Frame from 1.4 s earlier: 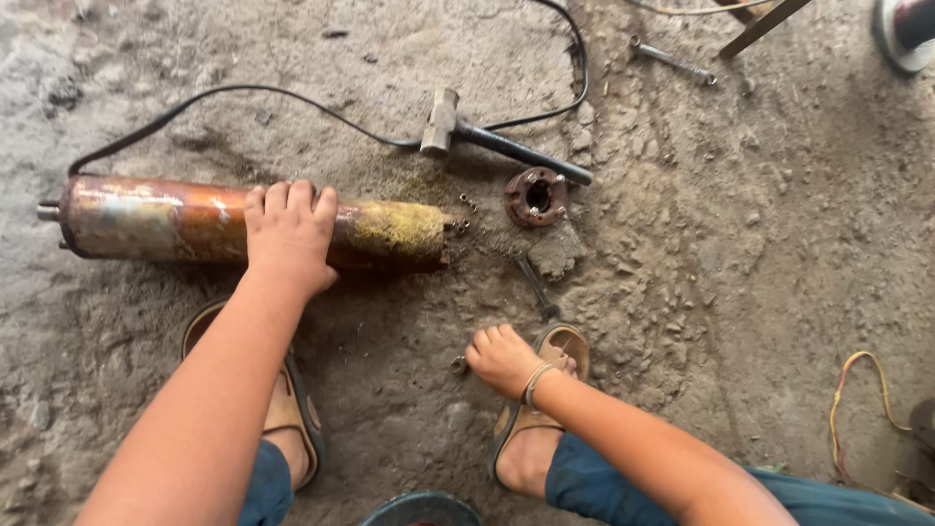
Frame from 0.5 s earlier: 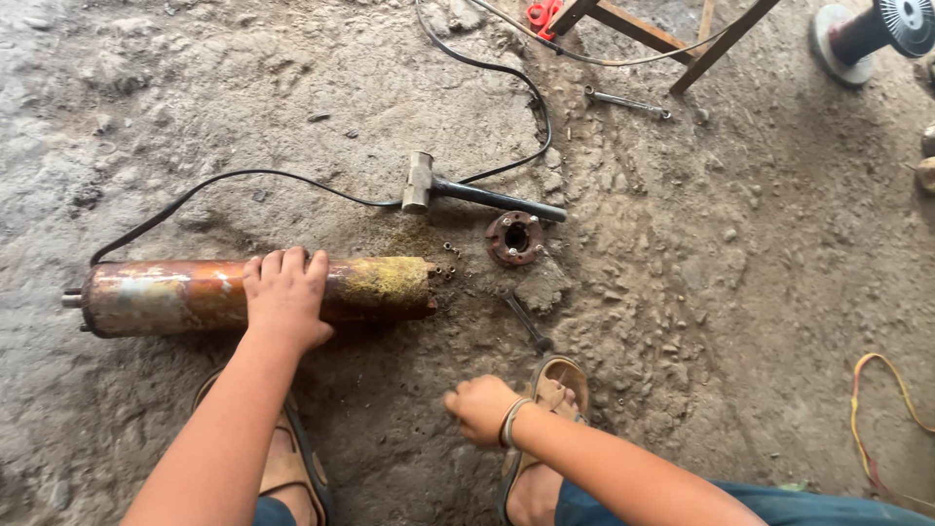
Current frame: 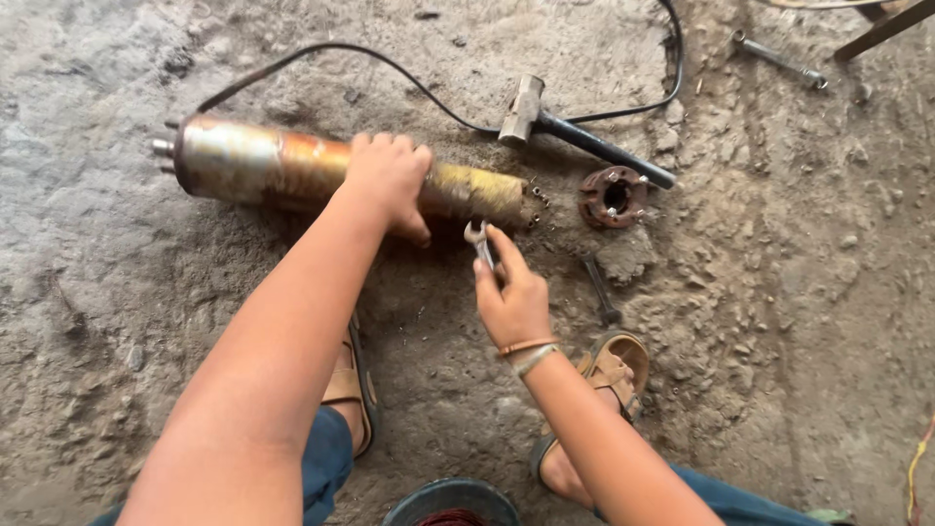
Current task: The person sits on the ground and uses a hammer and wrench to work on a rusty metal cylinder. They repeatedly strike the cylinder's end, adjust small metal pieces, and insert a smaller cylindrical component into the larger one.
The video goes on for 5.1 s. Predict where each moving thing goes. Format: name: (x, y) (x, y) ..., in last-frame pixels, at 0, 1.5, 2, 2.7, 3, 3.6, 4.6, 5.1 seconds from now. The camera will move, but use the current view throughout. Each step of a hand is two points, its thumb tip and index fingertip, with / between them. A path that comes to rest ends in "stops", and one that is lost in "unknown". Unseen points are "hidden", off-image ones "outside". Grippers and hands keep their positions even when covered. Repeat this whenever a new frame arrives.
rusty metal cylinder with cable: (345, 178) (340, 194) (342, 194) (341, 205) (335, 210) (334, 223) (337, 240) (330, 223)
small silver wrench: (486, 256) (479, 243) (483, 251) (489, 233) (482, 223) (519, 346) (521, 359) (521, 359)
black-handled hammer: (573, 134) (573, 134) (573, 134) (573, 134) (573, 134) (573, 134) (593, 118) (554, 238)
left hand: (423, 244)/(421, 165) (420, 248)/(432, 174) (420, 245)/(431, 174) (417, 248)/(431, 180) (423, 242)/(435, 181) (471, 299)/(498, 265) (415, 298)/(418, 208) (418, 281)/(423, 195)
right hand: (483, 265)/(490, 234) (485, 245)/(489, 232) (485, 270)/(487, 251) (488, 229)/(492, 221) (477, 223)/(477, 214) (514, 349)/(524, 325) (569, 137)/(575, 130) (516, 239)/(544, 208)

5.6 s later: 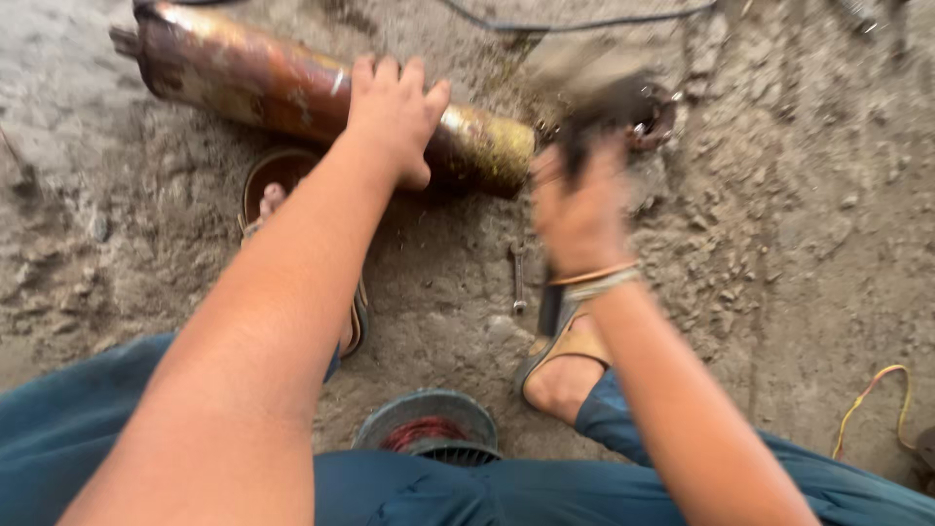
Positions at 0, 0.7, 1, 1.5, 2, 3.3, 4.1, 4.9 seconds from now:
rusty metal cylinder with cable: (333, 102) (341, 95) (349, 96) (356, 52) (361, 20) (367, 13) (344, 26) (337, 22)
black-handled hammer: (573, 168) (587, 173) (526, 228) (550, 192) (544, 133) (554, 258) (641, 181) (588, 192)
left hand: (415, 174)/(441, 82) (426, 175)/(447, 74) (427, 173)/(445, 74) (457, 116)/(452, 47) (471, 57)/(461, 8) (451, 103)/(483, 2) (451, 117)/(474, 25) (444, 115)/(478, 23)
right hand: (537, 139)/(560, 122) (555, 166)/(567, 177) (504, 192)/(522, 203) (522, 161)/(538, 178) (510, 100)/(534, 130) (533, 223)/(531, 252) (634, 168)/(610, 195) (553, 169)/(558, 201)

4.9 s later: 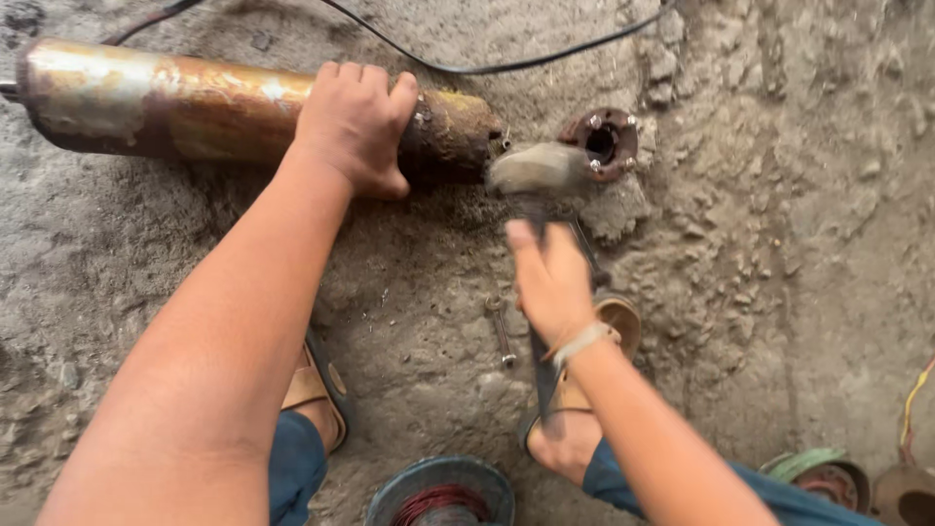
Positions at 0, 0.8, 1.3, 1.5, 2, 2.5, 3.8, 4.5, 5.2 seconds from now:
rusty metal cylinder with cable: (260, 117) (260, 111) (258, 105) (258, 100) (259, 102) (267, 104) stops
black-handled hammer: (541, 256) (590, 252) (566, 249) (658, 203) (695, 188) (680, 182) (655, 212) (496, 327) (496, 327)
left hand: (394, 177)/(406, 80) (392, 184)/(406, 83) (390, 181)/(405, 83) (394, 184)/(405, 78) (396, 176)/(410, 75) (396, 169)/(410, 75) (403, 177)/(408, 74) (401, 169)/(413, 68) (409, 177)/(435, 78)
right hand: (512, 218)/(528, 245) (582, 220)/(580, 252) (556, 211)/(551, 240) (643, 204)/(619, 219) (700, 198)/(666, 212) (694, 165)/(666, 191) (633, 191)/(602, 212) (508, 321)/(546, 305) (561, 229)/(567, 221)

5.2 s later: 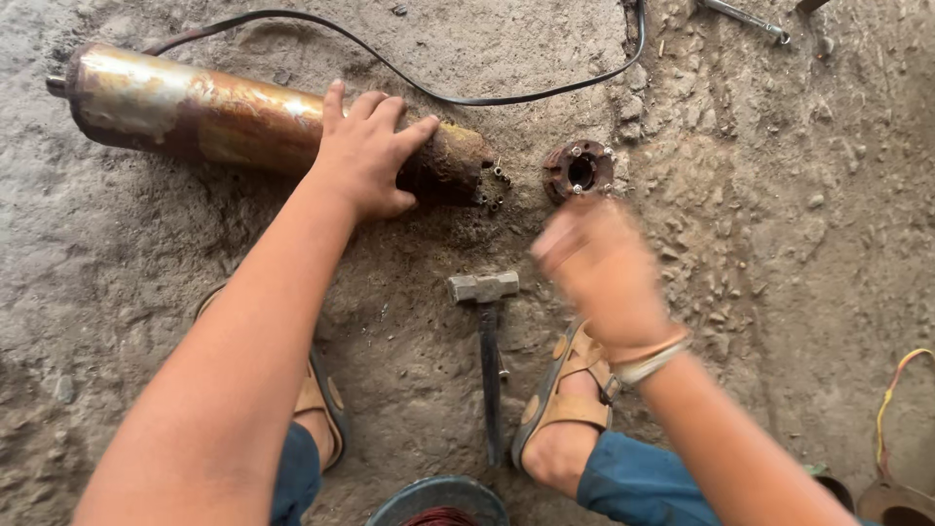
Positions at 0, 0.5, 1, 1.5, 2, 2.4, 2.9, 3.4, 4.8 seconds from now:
black-handled hammer: (489, 345) (489, 345) (489, 345) (489, 345) (489, 345) (489, 345) (489, 345) (487, 343) (666, 181)
left hand: (407, 202)/(432, 115) (421, 188)/(423, 122) (425, 138)/(422, 142) (425, 140)/(424, 135) (399, 118)/(414, 118) (420, 138)/(415, 139) (420, 142)/(419, 131) (405, 193)/(410, 104) (403, 204)/(376, 120)
right hand: (550, 241)/(555, 236) (478, 398)/(478, 349) (476, 390)/(477, 349) (477, 390)/(475, 349) (479, 386)/(475, 347) (478, 386)/(476, 347) (478, 383)/(475, 348) (479, 379)/(477, 353) (629, 182)/(618, 206)

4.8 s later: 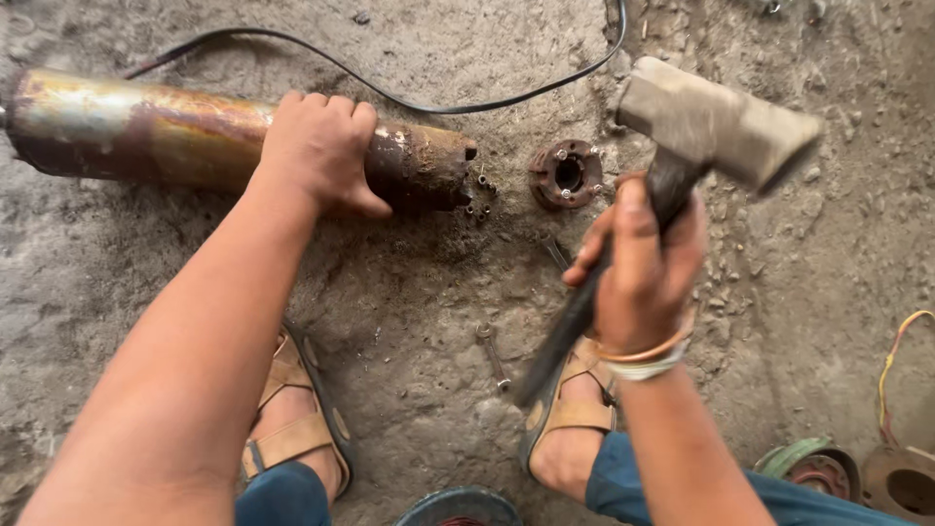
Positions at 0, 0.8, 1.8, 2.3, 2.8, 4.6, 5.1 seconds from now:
rusty metal cylinder with cable: (241, 145) (240, 152) (237, 151) (249, 148) (245, 147) (282, 147) (281, 147)
black-handled hammer: (657, 205) (517, 330) (557, 264) (676, 227) (697, 223) hidden hidden
left hand: (387, 218)/(351, 134) (378, 222)/(364, 131) (369, 213)/(366, 126) (374, 217)/(362, 118) (373, 212)/(361, 124) (348, 203)/(355, 108) (344, 199)/(354, 108)
right hand: (619, 196)/(609, 218) (477, 297)/(491, 315) (527, 221)/(526, 231) (680, 203)/(625, 231) (724, 211)/(676, 216) unknown

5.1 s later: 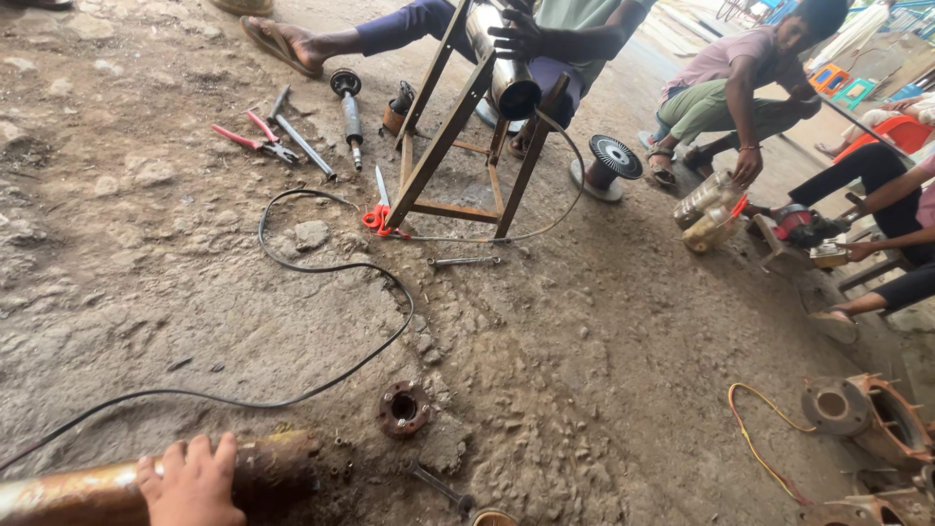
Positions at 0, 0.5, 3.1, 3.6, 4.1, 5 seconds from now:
rusty metal cylinder with cable: (153, 494) (117, 496) (152, 488) (150, 488) (147, 491) (125, 498)

